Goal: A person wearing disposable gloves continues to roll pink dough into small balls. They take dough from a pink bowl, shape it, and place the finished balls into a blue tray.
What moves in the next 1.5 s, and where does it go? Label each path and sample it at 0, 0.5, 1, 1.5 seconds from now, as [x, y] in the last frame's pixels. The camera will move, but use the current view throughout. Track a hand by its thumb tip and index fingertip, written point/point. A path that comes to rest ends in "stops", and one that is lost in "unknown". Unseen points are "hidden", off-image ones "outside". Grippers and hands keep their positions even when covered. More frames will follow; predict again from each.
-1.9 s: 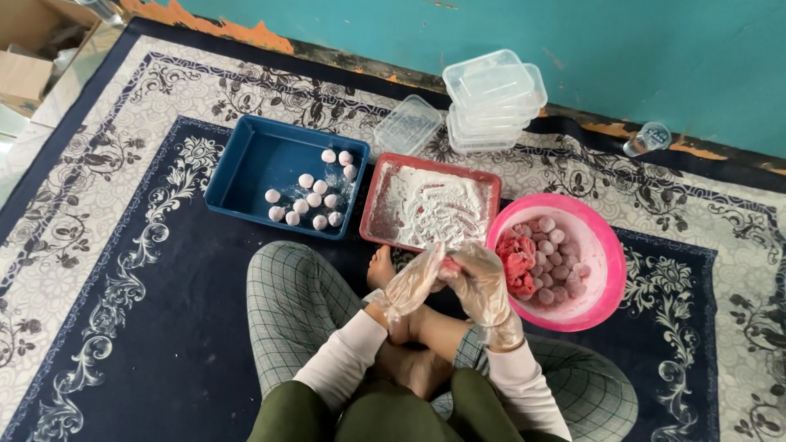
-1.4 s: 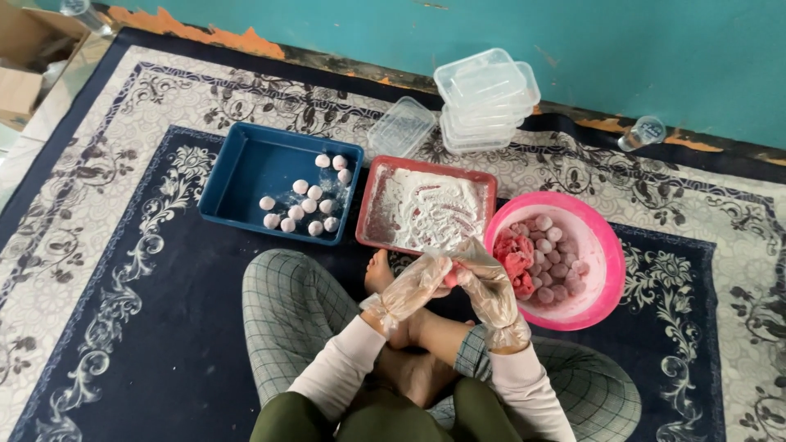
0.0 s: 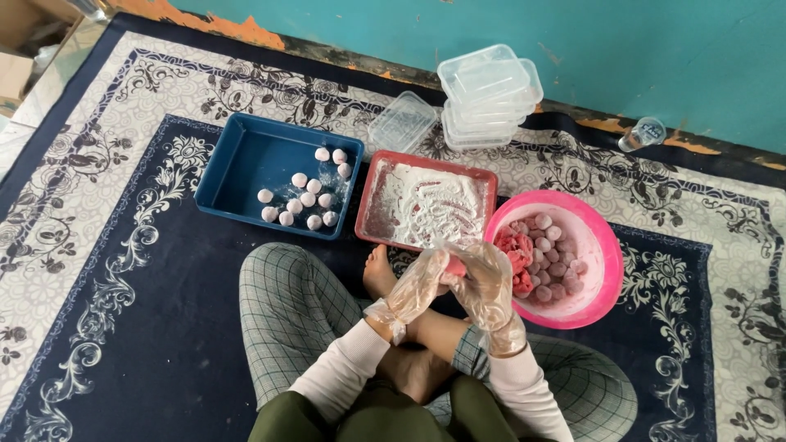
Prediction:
pink dough ball: [454, 266] [449, 267] [434, 262] [422, 257]
left hand: [411, 268]/[396, 254] [405, 252]/[391, 238] [436, 256]/[429, 234] [399, 256]/[379, 249]
right hand: [444, 273]/[452, 253] [432, 263]/[434, 261] [413, 269]/[426, 245] [402, 257]/[410, 247]

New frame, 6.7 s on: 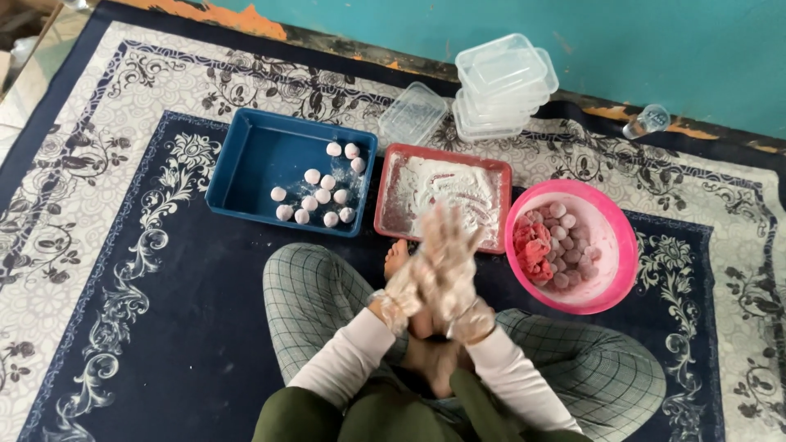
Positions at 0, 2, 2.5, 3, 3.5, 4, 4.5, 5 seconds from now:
pink dough ball: hidden hidden [411, 236] [451, 202] [433, 188] [441, 190] [449, 192] hidden
left hand: [428, 244]/[453, 234] [428, 258]/[402, 246] [432, 254]/[418, 215] [371, 220]/[374, 202] [357, 194]/[384, 186] [363, 192]/[389, 186] [361, 195]/[388, 188] [384, 216]/[369, 195]
right hand: [473, 246]/[452, 210] [455, 240]/[430, 219] [447, 237]/[450, 223] [439, 206]/[443, 205] [444, 191]/[447, 175] [404, 206]/[397, 183] [432, 205]/[451, 185] [392, 209]/[405, 188]

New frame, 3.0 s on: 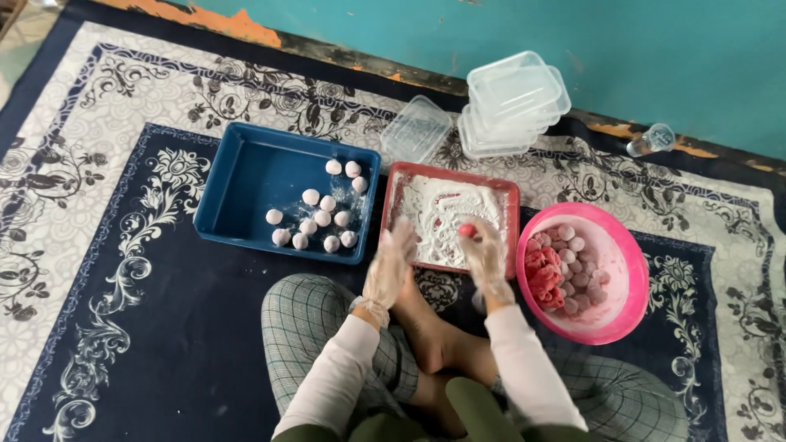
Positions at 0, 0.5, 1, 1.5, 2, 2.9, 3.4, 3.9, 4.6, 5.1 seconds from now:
pink dough ball: [467, 230] [446, 212] [454, 214] [462, 216] hidden hidden [440, 220] stops
left hand: [385, 252]/[387, 231] [370, 224]/[397, 212] [377, 221]/[402, 213] [375, 225]/[401, 215] [397, 246]/[382, 223] [384, 223]/[404, 214] [383, 229]/[404, 221] [392, 229]/[398, 218] [379, 224]/[401, 219] [380, 223]/[401, 217]
right hand: [455, 235]/[459, 234] [458, 216]/[461, 199] [416, 232]/[409, 207] [445, 231]/[464, 209] [404, 236]/[417, 213] [419, 247]/[425, 225] [433, 221]/[445, 229] [409, 229]/[424, 226] [439, 222]/[437, 220] [451, 237]/[455, 238]

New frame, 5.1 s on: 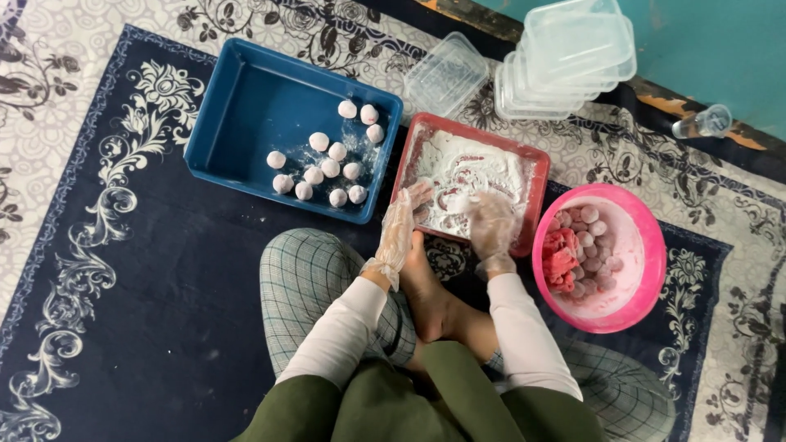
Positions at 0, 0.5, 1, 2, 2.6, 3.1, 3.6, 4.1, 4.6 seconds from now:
pink dough ball: [460, 189] [457, 187] [453, 184] [413, 158] [367, 154] stops
left hand: [403, 188]/[426, 183] [417, 195]/[428, 185] [426, 211]/[415, 182] [411, 200]/[427, 198] [399, 196]/[410, 190] [383, 217]/[411, 209] [497, 238]/[495, 236] [578, 277]/[585, 246] [568, 276]/[565, 251]
right hand: [472, 207]/[476, 208] [465, 190]/[469, 189] [480, 189]/[486, 178] [396, 167]/[404, 149] [395, 158]/[398, 137] [587, 209]/[593, 202] [575, 264]/[565, 234] [565, 260]/[567, 250] [582, 265]/[576, 263]

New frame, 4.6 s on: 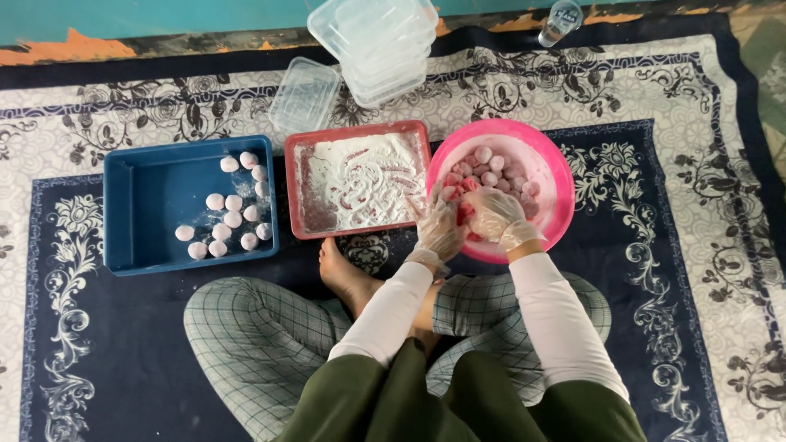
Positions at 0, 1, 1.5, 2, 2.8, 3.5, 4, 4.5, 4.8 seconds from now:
piece of pink dough: hidden hidden hidden hidden [424, 224] [446, 221] [464, 216] stops
left hand: [472, 225]/[462, 203] [472, 229]/[469, 210] [470, 221]/[460, 215] [435, 205]/[445, 189] [434, 218]/[438, 229] [451, 228]/[445, 227] [467, 224]/[465, 222] [472, 221]/[465, 223] [476, 220]/[466, 224]
right hand: [466, 210]/[466, 210] [463, 219]/[471, 220] [482, 207]/[489, 219] [459, 221]/[457, 210] [464, 220]/[464, 202] [454, 214]/[459, 216] [469, 209]/[466, 204] [467, 201]/[470, 200] [471, 201]/[473, 197]

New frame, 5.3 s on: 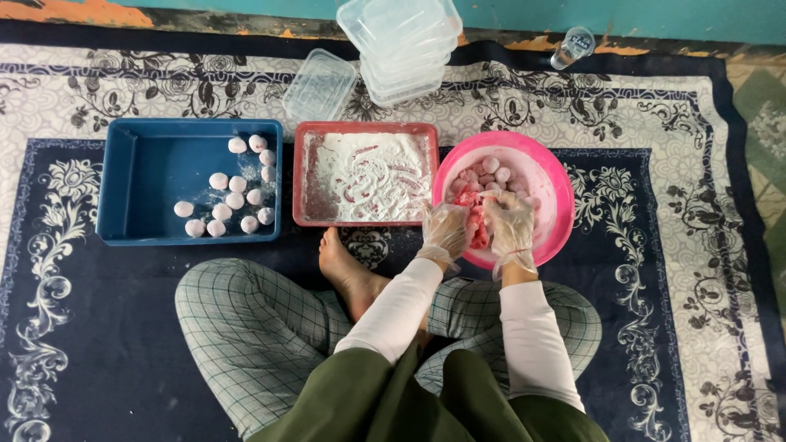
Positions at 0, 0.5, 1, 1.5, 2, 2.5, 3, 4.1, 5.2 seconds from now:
piece of pink dough: [473, 215] [470, 215] [452, 215] [430, 216] [422, 223] [396, 223] [372, 233] [388, 224] [356, 239]
left hand: [477, 224]/[466, 223] [472, 226]/[464, 225] [478, 226]/[465, 217] [425, 207]/[431, 210] [426, 204]/[433, 215] [395, 204]/[396, 227] [358, 235]/[339, 236] [364, 237]/[352, 241] [340, 222]/[358, 239]
right hand: [483, 199]/[485, 195] [472, 209]/[475, 209] [494, 202]/[491, 204] [438, 219]/[434, 210] [420, 231]/[427, 202] [408, 213]/[402, 212] [360, 237]/[363, 229] [377, 225]/[371, 238] [379, 223]/[366, 225]

